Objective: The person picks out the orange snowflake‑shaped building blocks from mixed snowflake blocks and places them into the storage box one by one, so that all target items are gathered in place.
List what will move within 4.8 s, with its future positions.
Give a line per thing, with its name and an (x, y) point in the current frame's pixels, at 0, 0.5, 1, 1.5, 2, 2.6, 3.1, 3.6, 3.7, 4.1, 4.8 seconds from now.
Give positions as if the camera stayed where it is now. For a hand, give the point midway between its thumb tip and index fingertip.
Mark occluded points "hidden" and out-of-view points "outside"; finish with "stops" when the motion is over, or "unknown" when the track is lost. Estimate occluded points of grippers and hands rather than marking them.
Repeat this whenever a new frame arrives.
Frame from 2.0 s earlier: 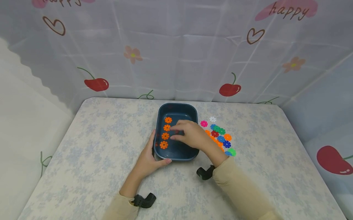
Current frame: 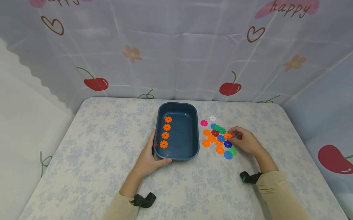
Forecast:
orange snowflake block: (228, 136) (228, 136) (228, 136) (228, 137) (225, 130) (197, 126) (181, 134) (173, 144) (173, 146) (173, 148) (170, 153)
right hand: (230, 136) (228, 135) (229, 137) (229, 137) (225, 130) (198, 128) (181, 135) (173, 146) (172, 147) (172, 149) (170, 154)

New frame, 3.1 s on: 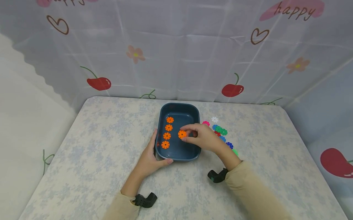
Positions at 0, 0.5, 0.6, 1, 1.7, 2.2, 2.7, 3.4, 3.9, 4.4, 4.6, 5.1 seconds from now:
orange snowflake block: (183, 134) (175, 145) (175, 146) (175, 149) (172, 154) stops
right hand: (183, 136) (174, 146) (174, 148) (174, 150) (172, 154) (178, 139) (210, 130) (208, 147) (209, 147) stops

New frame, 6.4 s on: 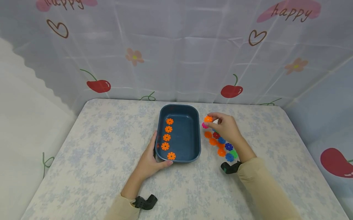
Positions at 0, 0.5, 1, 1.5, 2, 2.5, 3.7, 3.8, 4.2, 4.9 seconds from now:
orange snowflake block: (208, 119) (194, 116) (186, 120) (182, 121) stops
right hand: (208, 120) (193, 117) (184, 120) (181, 121) (181, 124) (181, 123) (202, 110) (206, 114) (210, 130) (209, 136)

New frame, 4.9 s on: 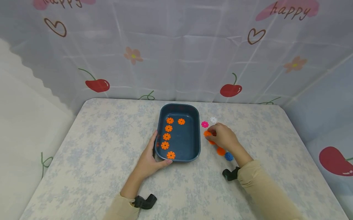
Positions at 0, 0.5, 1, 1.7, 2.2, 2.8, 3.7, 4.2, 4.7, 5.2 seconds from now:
orange snowflake block: (207, 134) (207, 133) (208, 132) (209, 132) (211, 120) (195, 119) (181, 127) (180, 130) stops
right hand: (209, 135) (208, 135) (207, 133) (209, 133) (212, 120) (194, 119) (180, 128) (180, 131) stops

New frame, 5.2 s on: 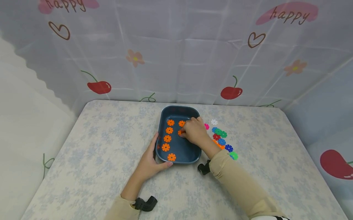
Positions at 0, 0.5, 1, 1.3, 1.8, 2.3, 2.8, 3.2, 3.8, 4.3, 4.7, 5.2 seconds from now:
orange snowflake block: (215, 142) (215, 142) (215, 142) (215, 142) (213, 143) (212, 143) (212, 142) (214, 136) (201, 126) (187, 130) (181, 136) (180, 139)
right hand: (181, 134) (186, 124) (214, 127) (217, 139) (214, 144) (212, 144) (213, 144) (215, 136) (202, 127) (186, 132) (180, 137) (179, 140)

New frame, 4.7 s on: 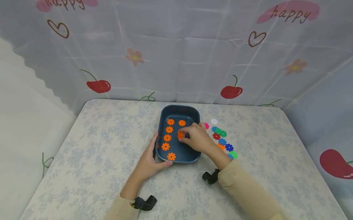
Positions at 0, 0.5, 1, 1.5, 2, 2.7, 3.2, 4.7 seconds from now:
orange snowflake block: (222, 153) (222, 153) (222, 153) (222, 153) (222, 153) (222, 153) (221, 152) (217, 140)
right hand: (180, 137) (178, 139) (179, 140) (180, 143) (187, 131) (223, 154) (223, 155) (218, 141)

